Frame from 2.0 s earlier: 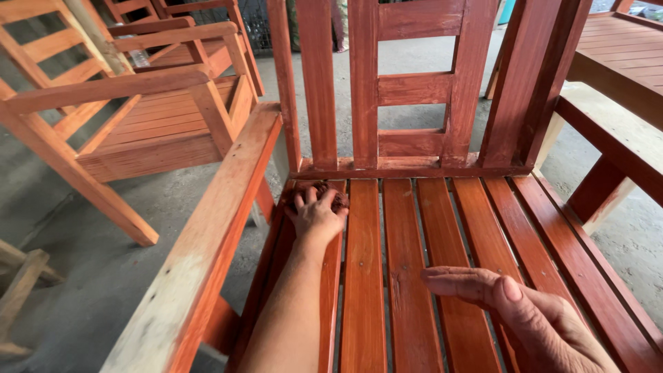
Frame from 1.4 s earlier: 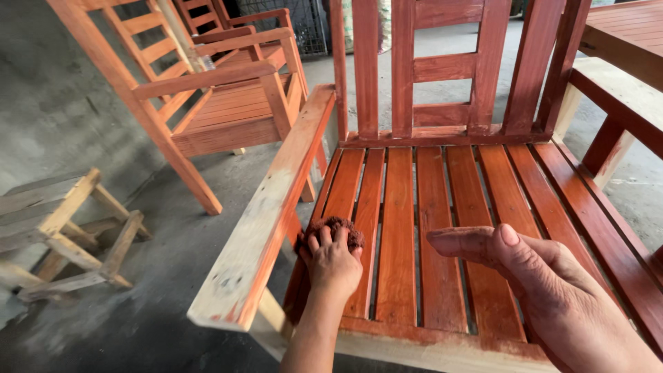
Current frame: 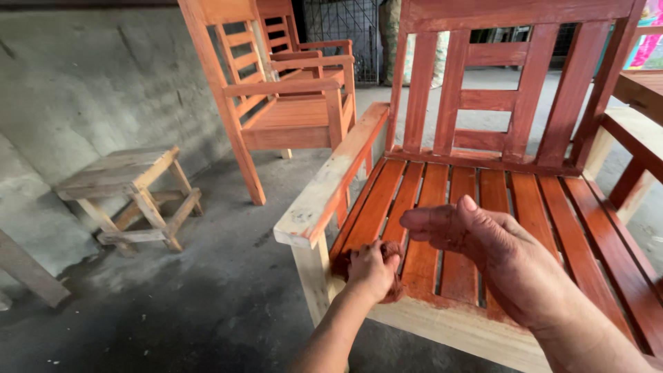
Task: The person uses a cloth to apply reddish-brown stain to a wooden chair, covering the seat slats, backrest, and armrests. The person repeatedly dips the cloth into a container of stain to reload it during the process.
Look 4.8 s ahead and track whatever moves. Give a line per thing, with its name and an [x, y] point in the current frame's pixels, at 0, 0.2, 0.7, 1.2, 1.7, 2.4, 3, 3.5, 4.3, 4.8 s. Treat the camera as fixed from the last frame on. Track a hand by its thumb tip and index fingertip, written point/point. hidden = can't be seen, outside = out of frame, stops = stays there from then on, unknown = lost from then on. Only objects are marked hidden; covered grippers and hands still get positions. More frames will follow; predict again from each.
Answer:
reddish-brown staining cloth: [373, 265] [380, 249] [269, 227] [358, 284] [362, 276] [367, 286] [370, 286] [362, 278] [295, 234] [277, 229]
left hand: [398, 256]/[385, 243] [380, 225]/[388, 224] [266, 210]/[275, 198] [323, 240]/[344, 244] [315, 233]/[336, 230] [329, 231]/[351, 233] [336, 222]/[359, 229] [316, 232]/[331, 232] [316, 233]/[295, 224] [256, 216]/[269, 213]
right hand: [468, 198]/[413, 222] [446, 201]/[392, 227] [403, 204]/[370, 234] [389, 215]/[364, 242] [384, 211]/[360, 238] [350, 245]/[339, 236] [347, 243]/[335, 230] [347, 246]/[334, 238] [369, 231]/[362, 221] [367, 228]/[358, 220]

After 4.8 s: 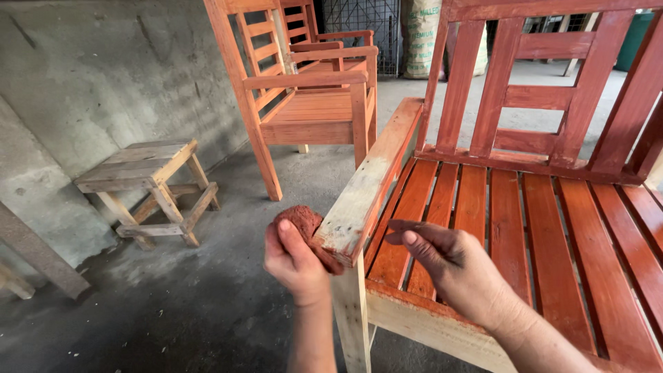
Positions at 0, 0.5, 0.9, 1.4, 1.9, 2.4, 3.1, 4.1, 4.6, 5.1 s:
reddish-brown staining cloth: [305, 233] [312, 225] [328, 255] [323, 264] [308, 258] [295, 258] [324, 258] [373, 185] [347, 231] [339, 219]
left hand: [283, 220]/[295, 216] [294, 210]/[311, 210] [347, 264]/[331, 238] [337, 268]/[306, 257] [296, 259]/[283, 239] [292, 255]/[271, 242] [337, 267]/[314, 245] [380, 199]/[395, 161] [338, 266]/[362, 218] [357, 247]/[354, 193]
right hand: [405, 237]/[391, 225] [425, 235]/[407, 235] [440, 230]/[419, 232] [436, 232]/[413, 238] [431, 235]/[410, 242] [429, 235]/[407, 242] [432, 231]/[408, 239] [458, 228]/[431, 234] [442, 234]/[417, 239] [443, 220]/[417, 224]

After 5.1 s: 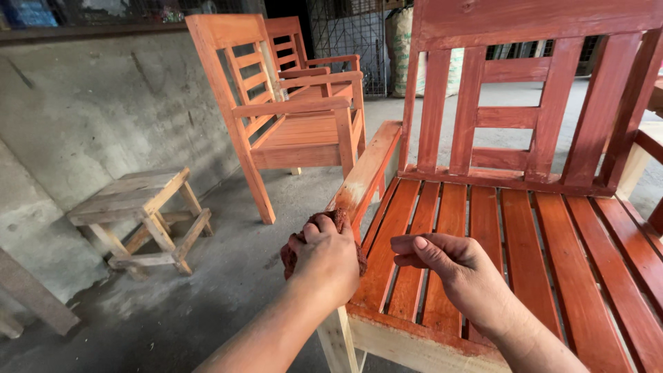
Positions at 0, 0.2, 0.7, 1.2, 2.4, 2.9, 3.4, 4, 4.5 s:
reddish-brown staining cloth: [323, 242] [337, 231] [363, 192] [365, 169] [391, 166] [376, 198] [359, 231] [344, 269] [367, 199]
left hand: [342, 270]/[338, 216] [358, 234]/[350, 183] [379, 194]/[377, 145] [398, 160]/[379, 145] [393, 165]/[396, 146] [377, 200]/[383, 173] [370, 247]/[368, 209] [352, 278]/[350, 224] [381, 197]/[362, 172]
right hand: [419, 240]/[398, 245] [436, 233]/[411, 238] [438, 200]/[416, 208] [457, 155]/[437, 166] [469, 179]/[448, 189] [452, 185]/[426, 198] [418, 201]/[394, 214] [427, 201]/[404, 215] [456, 176]/[430, 189]

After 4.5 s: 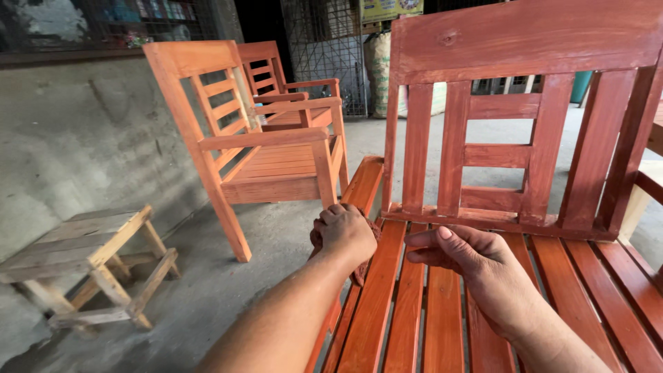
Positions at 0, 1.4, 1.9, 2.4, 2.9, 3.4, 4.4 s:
reddish-brown staining cloth: [347, 240] [372, 172] [373, 167] [368, 179] [359, 213] [329, 255] [281, 358]
left hand: [363, 239]/[341, 210] [373, 168]/[370, 158] [375, 167]/[380, 159] [372, 175]/[377, 167] [354, 204]/[367, 193] [329, 257]/[340, 236] [280, 346]/[291, 323]
right hand: [444, 227]/[416, 239] [464, 215]/[447, 229] [470, 225]/[453, 237] [479, 227]/[458, 241] [472, 242]/[447, 255] [470, 275]/[438, 282] [552, 293]/[509, 297]

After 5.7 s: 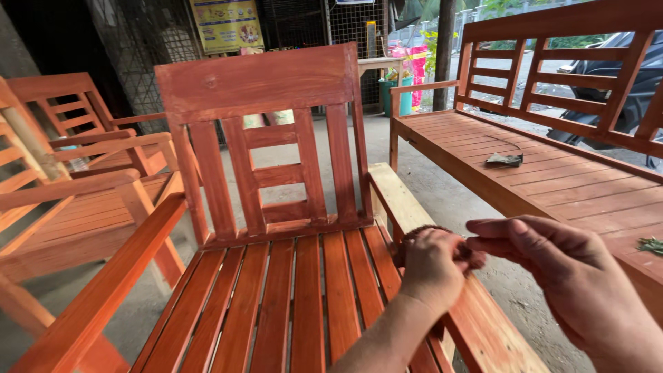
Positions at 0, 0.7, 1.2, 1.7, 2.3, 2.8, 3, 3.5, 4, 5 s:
reddish-brown staining cloth: [440, 247] [401, 189] [392, 191] [415, 223] [435, 246] [413, 216] [414, 230] [403, 191] [399, 175] [414, 207]
left hand: [469, 258]/[463, 250] [396, 185]/[399, 181] [412, 191]/[409, 189] [446, 236]/[439, 240] [458, 261]/[446, 255] [438, 235]/[427, 223] [448, 261]/[432, 238] [421, 189]/[402, 181] [409, 173]/[398, 171] [438, 217]/[411, 192]
right hand: [516, 223]/[481, 224] [474, 222]/[452, 227] [492, 216]/[468, 222] [505, 215]/[469, 221] [528, 218]/[493, 224] [496, 228]/[469, 233] [490, 227]/[463, 233] [485, 231]/[462, 235] [485, 234]/[469, 241] [502, 231]/[475, 235]

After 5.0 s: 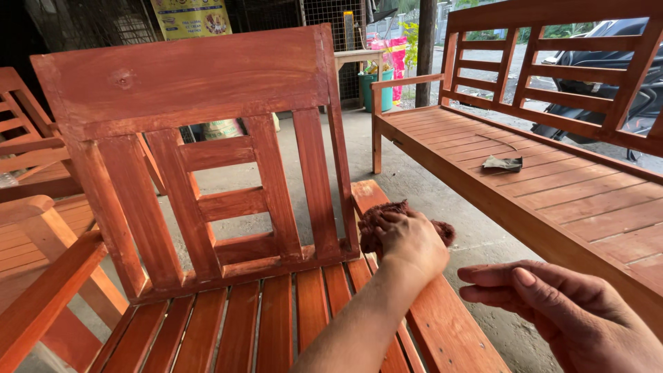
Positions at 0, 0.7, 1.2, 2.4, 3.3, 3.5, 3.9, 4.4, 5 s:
reddish-brown staining cloth: [404, 226] [378, 183] [381, 200] [395, 211] [502, 342] outside outside [477, 287] outside
left hand: [434, 239]/[399, 208] [397, 186]/[372, 172] [406, 203]/[378, 180] [413, 220]/[403, 200] outside/[521, 362] outside outside [494, 310]/[480, 281] outside
right hand: [523, 268]/[486, 270] [511, 279]/[484, 281] [510, 276]/[483, 281] [563, 272]/[508, 279] outside/[573, 293] outside/[572, 299] outside/[595, 307] outside/[589, 309] outside/[581, 309]

